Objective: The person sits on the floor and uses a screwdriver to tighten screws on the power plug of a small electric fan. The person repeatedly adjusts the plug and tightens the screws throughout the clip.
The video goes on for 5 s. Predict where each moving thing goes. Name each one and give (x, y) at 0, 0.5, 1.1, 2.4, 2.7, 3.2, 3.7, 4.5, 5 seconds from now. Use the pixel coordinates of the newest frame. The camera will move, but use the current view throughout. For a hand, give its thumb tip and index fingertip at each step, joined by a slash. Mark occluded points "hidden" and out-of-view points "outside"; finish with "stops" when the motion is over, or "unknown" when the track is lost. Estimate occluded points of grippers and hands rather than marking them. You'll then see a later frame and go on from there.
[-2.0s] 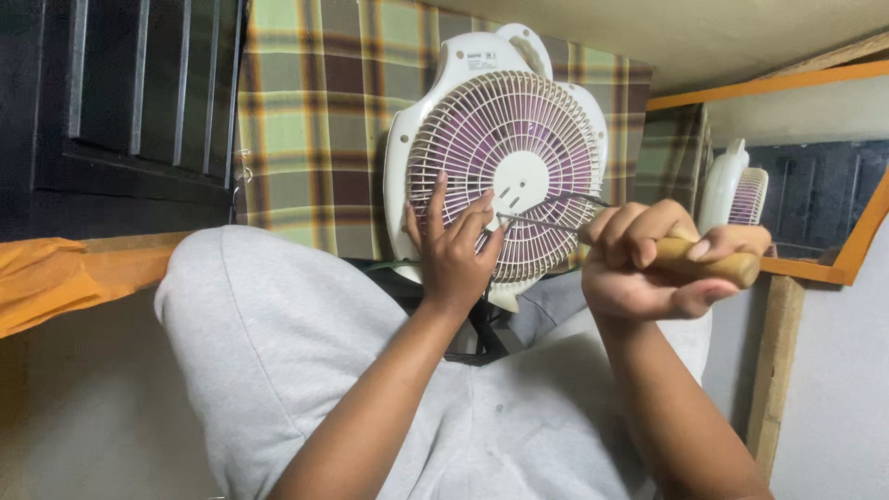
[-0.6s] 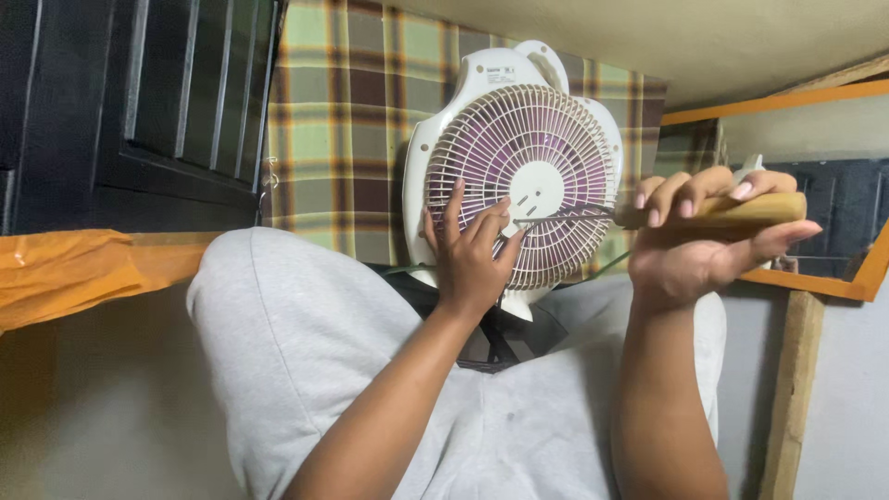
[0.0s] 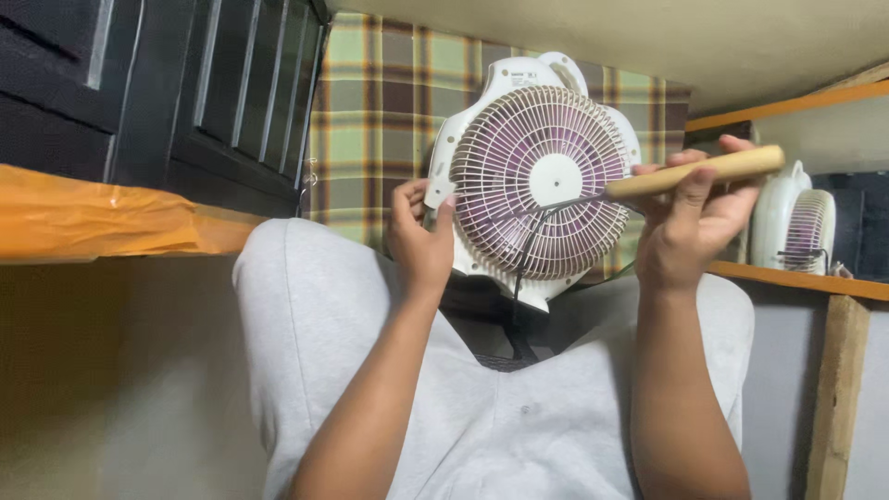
white fan with purple blades: (536, 181) (543, 180) (550, 183) (604, 167) stops
wooden-handled screwdriver: (653, 183) (638, 202) (641, 247) (722, 230) (654, 197) (511, 200) (492, 200) (462, 200) (450, 211)
white power plug on cord: (439, 194) (442, 219) (450, 219) (452, 202) (431, 211) (446, 223) stops
left hand: (449, 198)/(429, 184) (456, 222)/(435, 202) (484, 203)/(461, 196) (454, 212)/(448, 191) (428, 221)/(424, 201) (448, 235)/(442, 218) stops
right hand: (702, 168)/(728, 149) (647, 168)/(654, 163) (633, 196)/(617, 216) (776, 181)/(758, 181) (723, 180)/(742, 168) (517, 198)/(554, 178) (500, 199)/(533, 179) (455, 208)/(464, 179) (455, 219)/(459, 201)

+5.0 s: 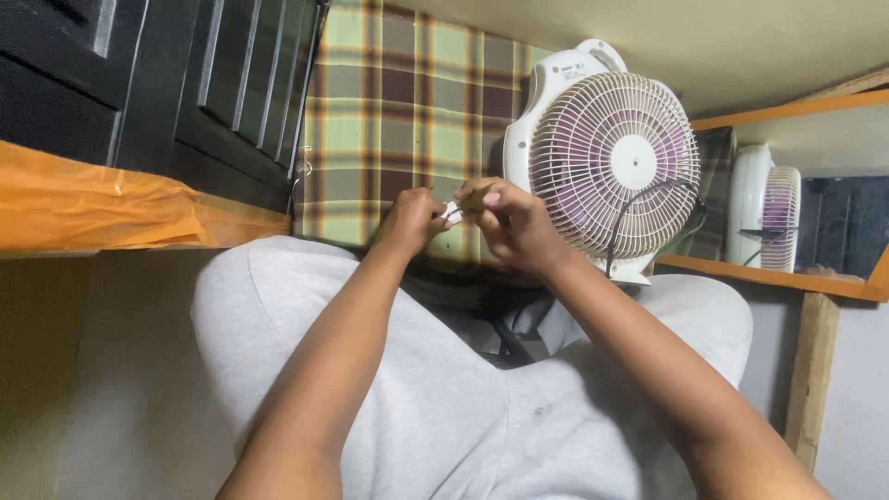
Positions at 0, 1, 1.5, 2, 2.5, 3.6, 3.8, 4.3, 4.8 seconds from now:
wooden-handled screwdriver: (475, 201) (482, 190) (484, 183) (466, 188) (494, 203) (498, 198) (492, 193) (502, 178) (493, 171)
left hand: (451, 225)/(449, 212) (452, 223)/(451, 212) (452, 223)/(449, 210) (452, 223)/(450, 211) (451, 226)/(448, 211) (451, 226)/(447, 212) (450, 226)/(447, 215) (447, 229)/(446, 214) (492, 198)/(505, 126)
right hand: (476, 210)/(490, 191) (491, 200)/(505, 177) (490, 183)/(516, 164) (471, 202)/(473, 184) (497, 208)/(519, 203) (476, 205)/(516, 191) (486, 206)/(522, 190) (501, 183)/(538, 162) (492, 190)/(506, 147)

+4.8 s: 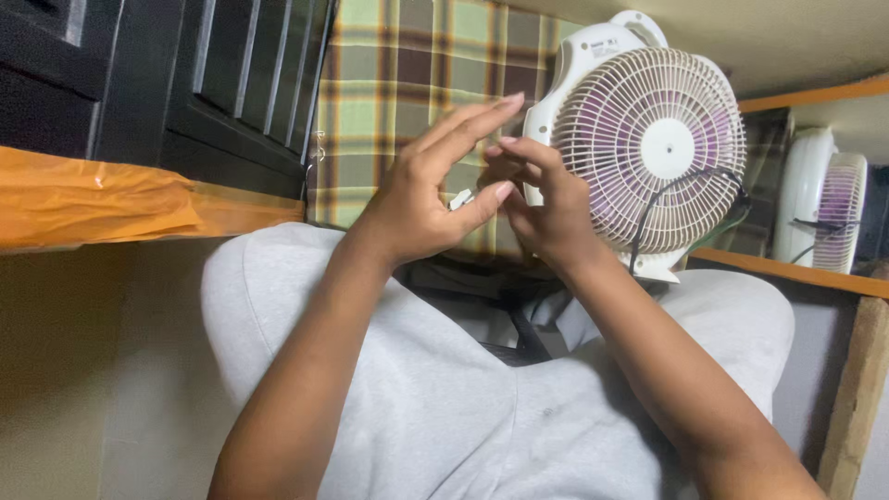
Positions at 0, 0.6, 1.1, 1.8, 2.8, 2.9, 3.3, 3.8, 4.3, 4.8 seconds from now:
wooden-handled screwdriver: (500, 167) (503, 186) (485, 180) (461, 171) (421, 162) (413, 163) (410, 175) (367, 183) (373, 201) (382, 202)
left hand: (496, 199)/(510, 120) (475, 196)/(520, 166) (471, 197)/(520, 168) (473, 172)/(470, 156) (437, 123)/(426, 155) (416, 123)/(412, 154) (405, 130)/(412, 159) (292, 147)/(296, 146) (307, 177)/(313, 185) (309, 173)/(317, 180)
right hand: (501, 187)/(513, 141) (471, 225)/(473, 182) (465, 216)/(466, 191) (461, 216)/(465, 194) (457, 213)/(469, 193) (457, 213)/(469, 195) (458, 214)/(470, 196) (458, 220)/(469, 189) (499, 236)/(487, 203) (540, 232)/(493, 217)

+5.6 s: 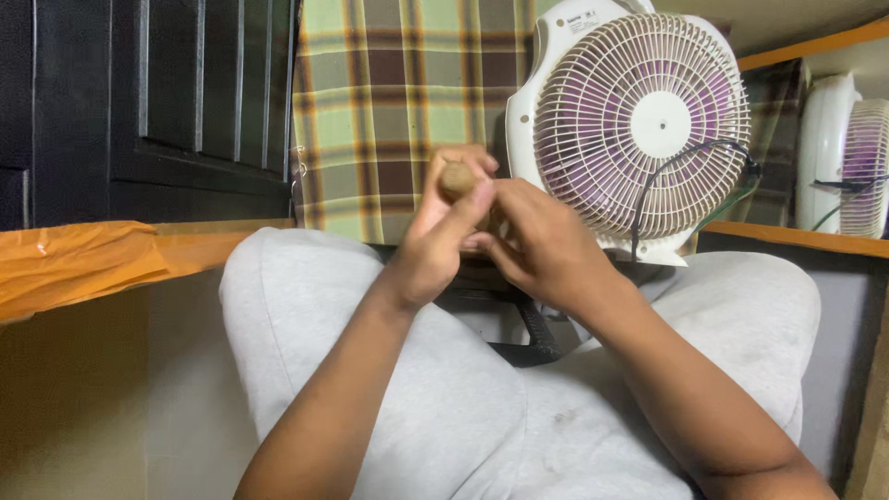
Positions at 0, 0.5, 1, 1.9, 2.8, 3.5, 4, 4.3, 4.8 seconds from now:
wooden-handled screwdriver: (461, 186) (633, 166) (701, 166) (748, 165) (611, 158) (520, 173) (516, 177) (514, 178) (494, 207)
white power plug on cord: (448, 207) (448, 209) (473, 207) (485, 245) (466, 200) stops
left hand: (478, 193)/(481, 162) (451, 238)/(429, 200) (469, 230)/(457, 204) (487, 273)/(473, 220) (470, 213)/(457, 194) (465, 218)/(454, 207) stops
right hand: (479, 242)/(473, 186) (634, 169)/(757, 143) (731, 157)/(793, 134) (800, 154)/(771, 157) (610, 155)/(749, 126) (515, 177)/(567, 137) (509, 182)/(556, 144) (506, 184)/(551, 149) (477, 204)/(516, 204)

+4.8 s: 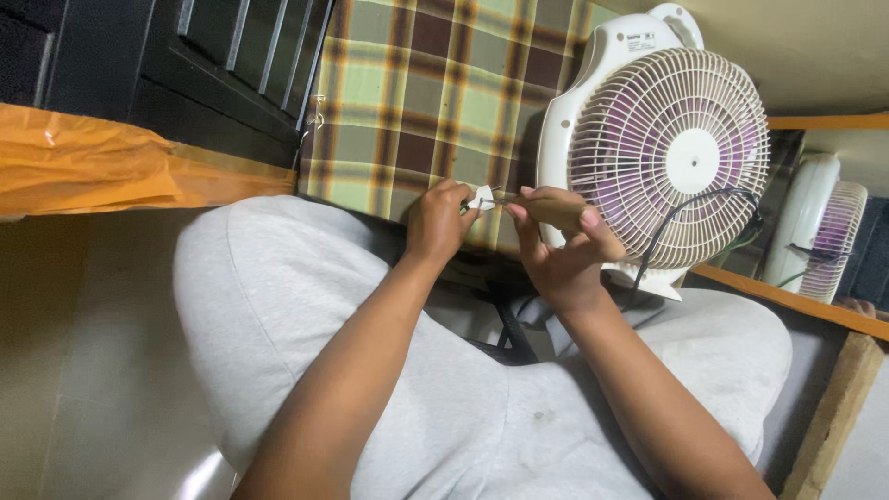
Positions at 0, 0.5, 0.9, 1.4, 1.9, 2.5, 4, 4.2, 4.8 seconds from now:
wooden-handled screwdriver: (543, 210) (536, 208) (554, 208) (547, 180) (503, 205) (542, 193) (526, 211) (515, 215) (546, 205)
left hand: (480, 210)/(471, 198) (482, 210)/(470, 197) (481, 214)/(473, 197) (480, 214)/(473, 194) (489, 210)/(476, 198) (524, 197)/(546, 173) (487, 215)/(480, 193) stops
right hand: (518, 203)/(577, 212) (509, 201)/(567, 206) (531, 207)/(580, 183) (570, 178)/(619, 160) (518, 212)/(532, 199) (557, 192)/(591, 184) (588, 220)/(587, 199) (583, 230)/(542, 222) (625, 199)/(600, 227)

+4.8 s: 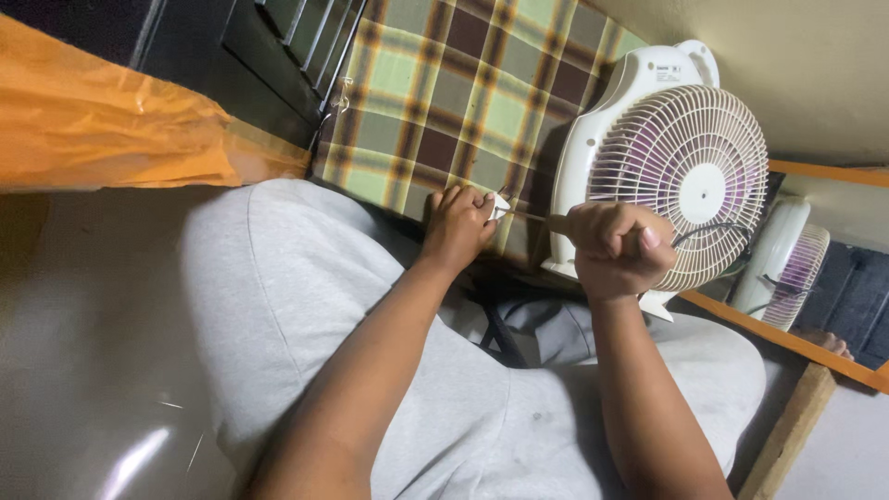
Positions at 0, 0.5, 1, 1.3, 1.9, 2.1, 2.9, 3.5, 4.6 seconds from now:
wooden-handled screwdriver: (569, 225) (575, 210) (536, 228) (558, 222) (578, 202) (571, 212) (580, 237) (585, 208) (555, 218)
right hand: (649, 233)/(617, 254) (682, 187)/(638, 210) (577, 241)/(553, 249) (644, 233)/(611, 226) (592, 204)/(624, 185) (570, 214)/(616, 195) (594, 250)/(617, 237) (593, 206)/(665, 187) (560, 229)/(602, 220)

